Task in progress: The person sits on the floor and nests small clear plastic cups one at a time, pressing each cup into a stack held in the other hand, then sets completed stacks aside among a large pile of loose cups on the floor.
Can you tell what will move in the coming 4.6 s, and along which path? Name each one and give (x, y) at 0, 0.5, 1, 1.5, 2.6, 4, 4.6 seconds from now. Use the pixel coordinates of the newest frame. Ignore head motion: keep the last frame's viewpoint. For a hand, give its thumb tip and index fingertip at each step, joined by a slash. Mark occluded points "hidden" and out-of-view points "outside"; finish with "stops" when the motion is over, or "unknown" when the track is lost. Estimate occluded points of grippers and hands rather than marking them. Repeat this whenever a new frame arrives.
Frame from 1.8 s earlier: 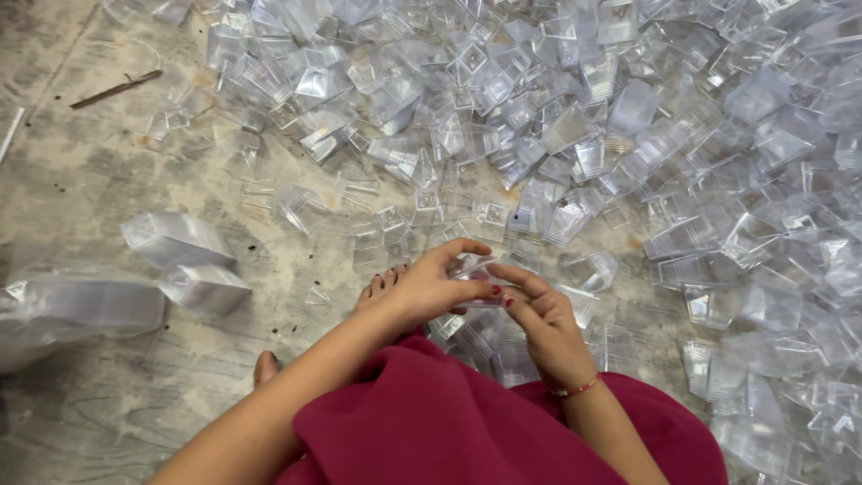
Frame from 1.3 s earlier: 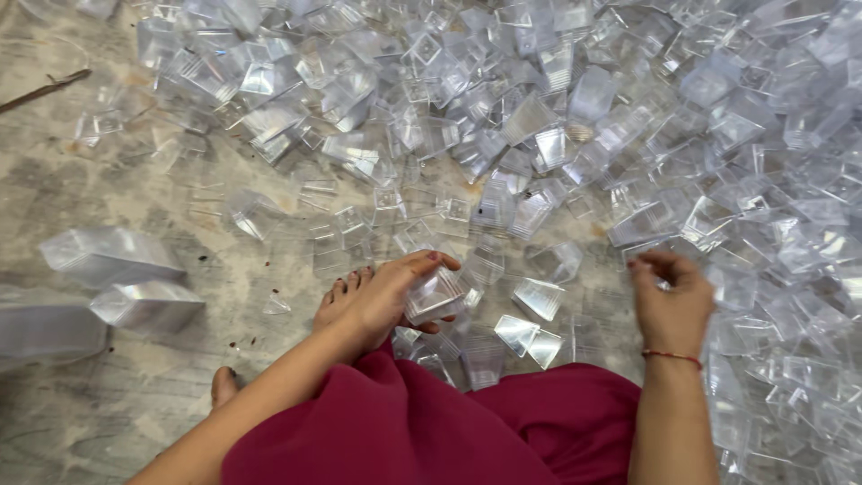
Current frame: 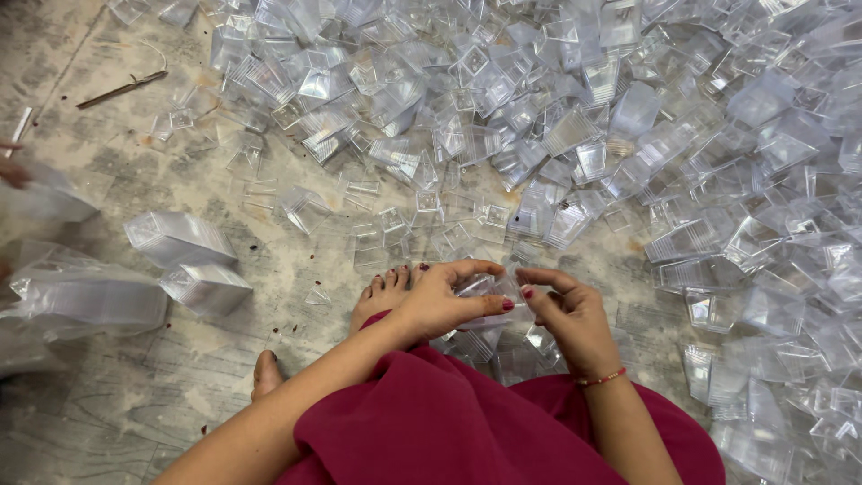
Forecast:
short stack of clear plastic cups: (482, 298) (470, 281) (476, 306) (473, 300) (474, 278) (159, 254) hidden
clear plastic cup: (572, 307) (572, 307) (572, 307) (556, 287) (501, 272) hidden hidden
left hand: (503, 306)/(503, 274) (491, 296)/(486, 262) (488, 296)/(494, 277) (496, 307)/(485, 267) (493, 295)/(480, 255) (199, 276)/(186, 253) (311, 313)/(314, 295)
right hand: (530, 294)/(522, 277) (507, 306)/(500, 297) (561, 286)/(551, 282) (566, 293)/(557, 291) (516, 302)/(496, 287) (561, 274)/(550, 265) (549, 279)/(543, 266)

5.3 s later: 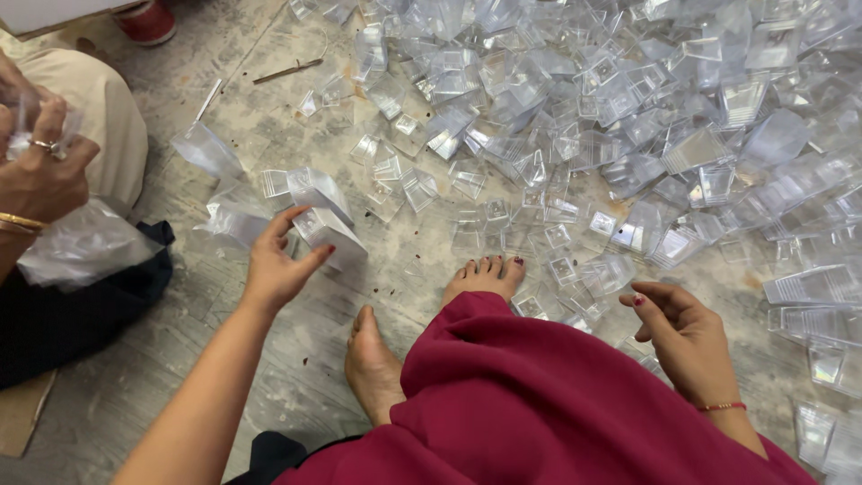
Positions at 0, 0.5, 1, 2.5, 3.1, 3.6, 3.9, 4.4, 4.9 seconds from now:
tall stack of clear plastic cups: (330, 237) (409, 236) (330, 229) (320, 215) stops
clear plastic cup: hidden hidden hidden hidden hidden hidden hidden (581, 291) (548, 283)
left hand: (327, 248)/(311, 208) (426, 253)/(404, 215) (362, 233)/(308, 197) (326, 153)/(262, 133) (325, 186)/(297, 134) (303, 217)/(289, 155) (340, 222)/(350, 181) (305, 224)/(333, 187) (540, 273)/(546, 232)
right hand: (640, 303)/(634, 288) (615, 296)/(597, 284) (570, 312)/(563, 306) (538, 328)/(541, 301) (538, 324)/(542, 300) (557, 303)/(555, 294) (579, 298)/(573, 293) (607, 295)/(593, 283) (579, 302)/(568, 295)

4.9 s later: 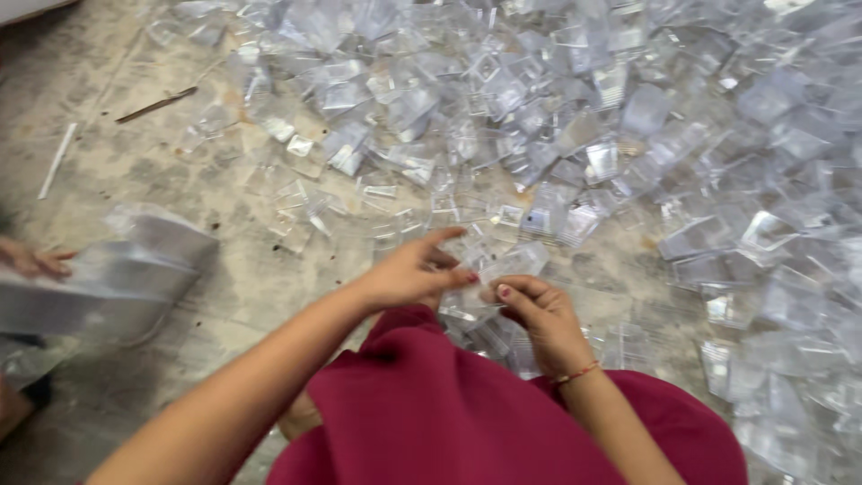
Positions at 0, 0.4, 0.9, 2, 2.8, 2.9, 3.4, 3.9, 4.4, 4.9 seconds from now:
clear plastic cup: (474, 280) (466, 270) (466, 279) outside outside outside outside hidden hidden hidden
left hand: (463, 273)/(463, 230) (473, 270)/(473, 227) (461, 248)/(495, 245) outside outside outside outside outside (766, 483)/(825, 458) (439, 289)/(438, 273)
right hand: (506, 292)/(496, 287) (600, 265)/(594, 259) (761, 345)/(696, 301) outside outside outside outside outside (587, 416)/(613, 423) (622, 306)/(628, 278)

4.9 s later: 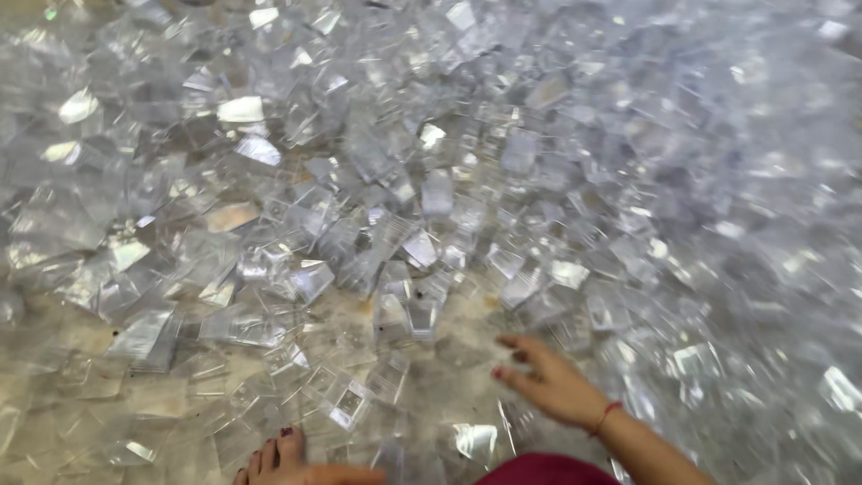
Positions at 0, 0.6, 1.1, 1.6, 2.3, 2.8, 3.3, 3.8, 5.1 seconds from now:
short stack of ribbed clear cups: hidden (428, 194) (392, 313) (284, 428) (271, 439) (247, 442) (275, 424) (281, 406) (285, 450)
left hand: (330, 439)/(327, 418) (296, 440)/(284, 429) (311, 466)/(295, 423) (292, 449)/(317, 420) (325, 450)/(314, 401) (303, 448)/(302, 396) (323, 419)/(314, 387) (322, 410)/(312, 377) (306, 415)/(326, 394)
right hand: (501, 374)/(498, 339) (438, 195)/(433, 179) (421, 295)/(420, 285) (363, 385)/(341, 364) (368, 419)/(349, 409) (373, 384)/(350, 388) (352, 413)/(330, 406) (359, 402)/(334, 401) (351, 399)/(333, 406)

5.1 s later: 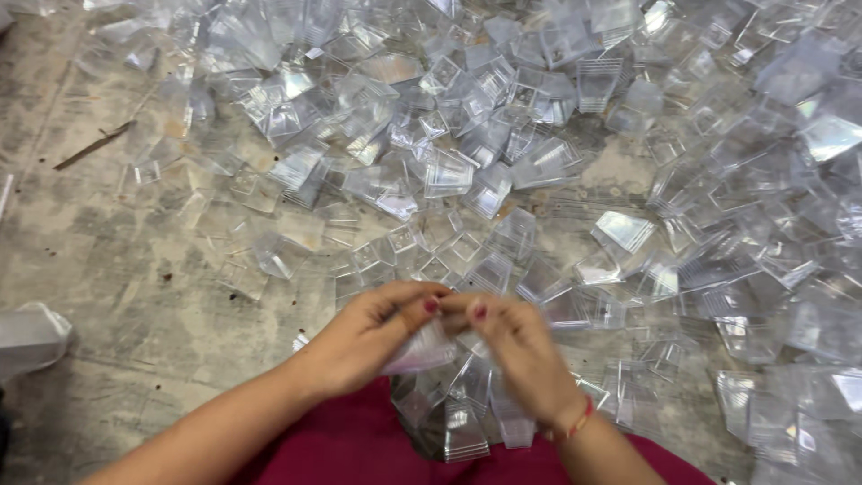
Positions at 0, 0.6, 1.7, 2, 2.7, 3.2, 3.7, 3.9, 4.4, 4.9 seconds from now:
short stack of ribbed clear cups: (420, 344) (377, 304) (393, 309) (381, 313) (168, 415) (159, 421) stops
small stack of nested clear cups: hidden hidden hidden hidden (541, 255) (395, 333) (371, 327) (376, 331) (384, 341) (411, 338)
ribbed clear plastic cups: hidden hidden hidden hidden hidden (483, 282) (500, 275) (517, 250) (595, 237) (425, 329)
left hand: (432, 306)/(451, 291) (412, 304)/(419, 268) (435, 314)/(435, 259) (437, 313)/(432, 261) (229, 380)/(218, 362) (400, 344)/(409, 283) (402, 328)/(380, 274) (402, 348)/(371, 279) (416, 384)/(386, 274) (425, 350)/(426, 291)
right hand: (477, 309)/(455, 306) (520, 259)/(512, 257) (490, 306)/(478, 298) (474, 314)/(476, 295) (572, 239)/(572, 230) (435, 343)/(427, 329) (502, 283)/(503, 253) (549, 241)/(540, 233) (589, 244)/(577, 242) (451, 319)/(437, 306)

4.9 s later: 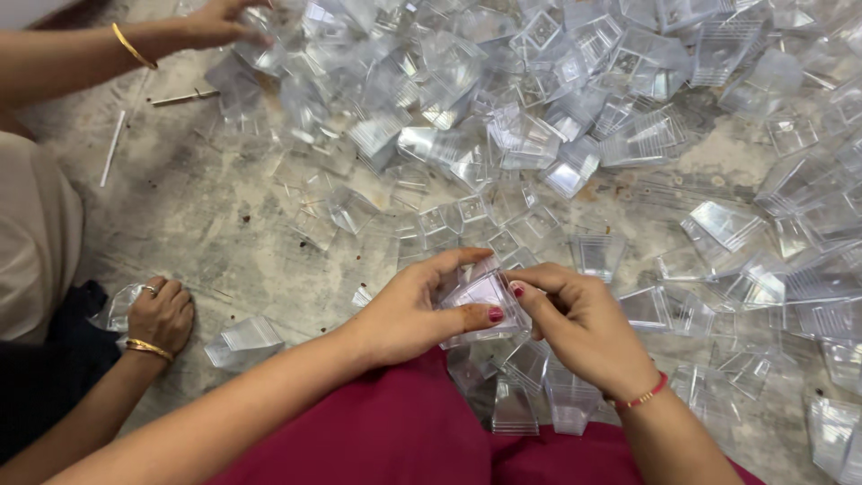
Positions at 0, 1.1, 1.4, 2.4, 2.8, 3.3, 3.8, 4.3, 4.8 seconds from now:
small stack of nested clear cups: (474, 304) (470, 278) (465, 277) (458, 288) (461, 264) (460, 260) (453, 312) (449, 303) (455, 268)
clear plastic cup: (723, 233) (723, 233) (723, 233) (723, 233) (723, 233) (723, 233) (728, 230) (567, 222) (488, 255)
left hand: (491, 317)/(495, 259) (494, 287)/(487, 229) (489, 269)/(485, 235) (493, 292)/(487, 247) (487, 288)/(476, 238) (491, 280)/(486, 225) (471, 267)/(495, 278) (477, 281)/(490, 257) (483, 280)/(472, 229)
right hand: (518, 291)/(503, 276) (551, 286)/(542, 276) (564, 272)/(551, 265) (579, 250)/(563, 249) (534, 285)/(520, 273) (550, 278)/(551, 271) (688, 228)/(705, 227) (596, 230)/(595, 229) (515, 286)/(498, 269)

